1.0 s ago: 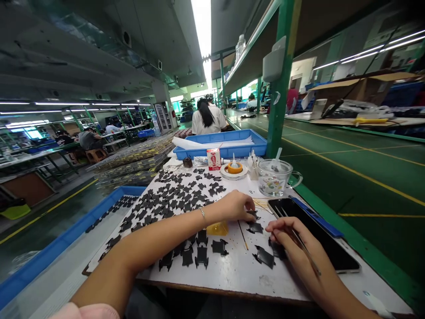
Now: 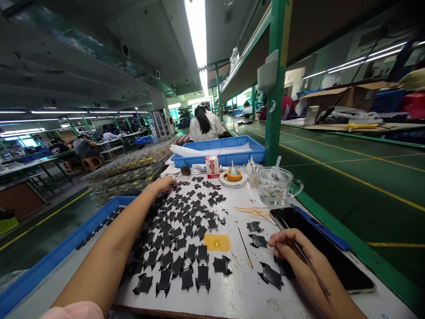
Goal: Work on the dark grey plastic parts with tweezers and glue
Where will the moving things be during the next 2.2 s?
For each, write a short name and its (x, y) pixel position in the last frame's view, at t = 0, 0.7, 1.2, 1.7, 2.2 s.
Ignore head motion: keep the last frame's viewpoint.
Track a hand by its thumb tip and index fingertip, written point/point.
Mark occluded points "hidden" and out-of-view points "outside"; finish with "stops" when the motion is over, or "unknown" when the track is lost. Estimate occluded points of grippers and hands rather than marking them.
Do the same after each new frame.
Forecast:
dark grey plastic part: (177, 186) (237, 216) stops
left hand: (177, 187)/(177, 184) (239, 219)/(239, 212) (176, 182)/(173, 179) (172, 182)/(169, 180) (176, 183)/(173, 180)

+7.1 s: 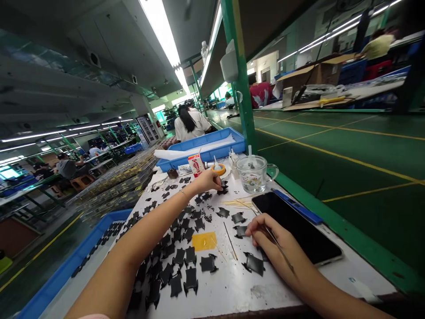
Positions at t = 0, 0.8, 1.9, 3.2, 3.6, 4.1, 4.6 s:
dark grey plastic part: (222, 189) (231, 189) stops
dark grey plastic part: hidden (217, 184) (227, 196) stops
dark grey plastic part: hidden hidden hidden (211, 187) (214, 200) stops
left hand: (225, 183)/(224, 180) (220, 179)/(218, 176) (231, 190)/(228, 187) (216, 179)/(214, 177) (215, 192)/(213, 189) (202, 190)/(200, 187) (189, 188)/(189, 187)

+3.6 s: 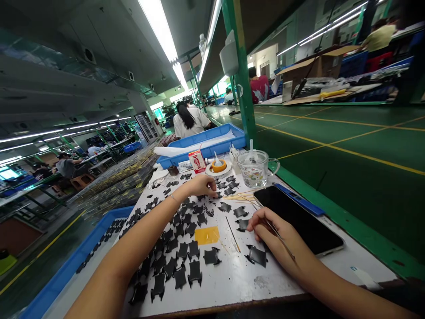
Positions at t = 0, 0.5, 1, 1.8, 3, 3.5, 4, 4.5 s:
left hand: (216, 187)/(214, 185) (203, 185)/(201, 183) (190, 184)/(190, 183) (194, 181)/(193, 178) (168, 185)/(166, 184) (153, 191)/(152, 190) (159, 194)/(158, 191) (181, 188)/(181, 184)

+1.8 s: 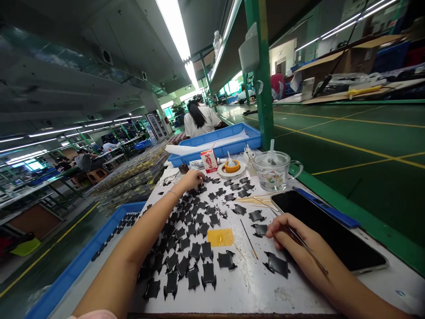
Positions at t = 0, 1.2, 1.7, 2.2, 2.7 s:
left hand: (206, 181)/(205, 179) (179, 184)/(177, 183) (164, 189)/(163, 188) (170, 192)/(169, 190) (192, 188)/(192, 184)

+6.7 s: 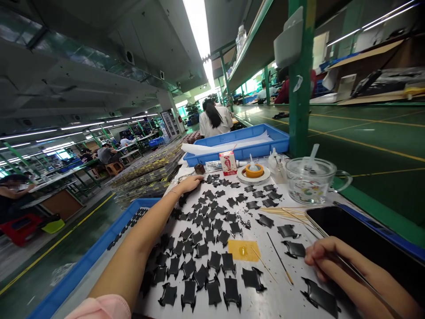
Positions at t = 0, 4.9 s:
left hand: (205, 184)/(205, 180) outside/(265, 293)

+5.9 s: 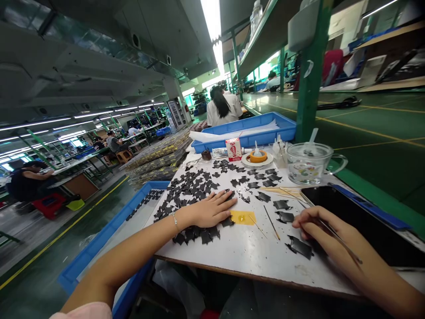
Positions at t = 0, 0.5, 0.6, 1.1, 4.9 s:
metal tweezers: (332, 234) (333, 236) (331, 235) (334, 238) (346, 238)
left hand: (231, 222)/(238, 202) (244, 201)/(249, 188) (243, 201)/(248, 188) (227, 195)/(230, 184) outside

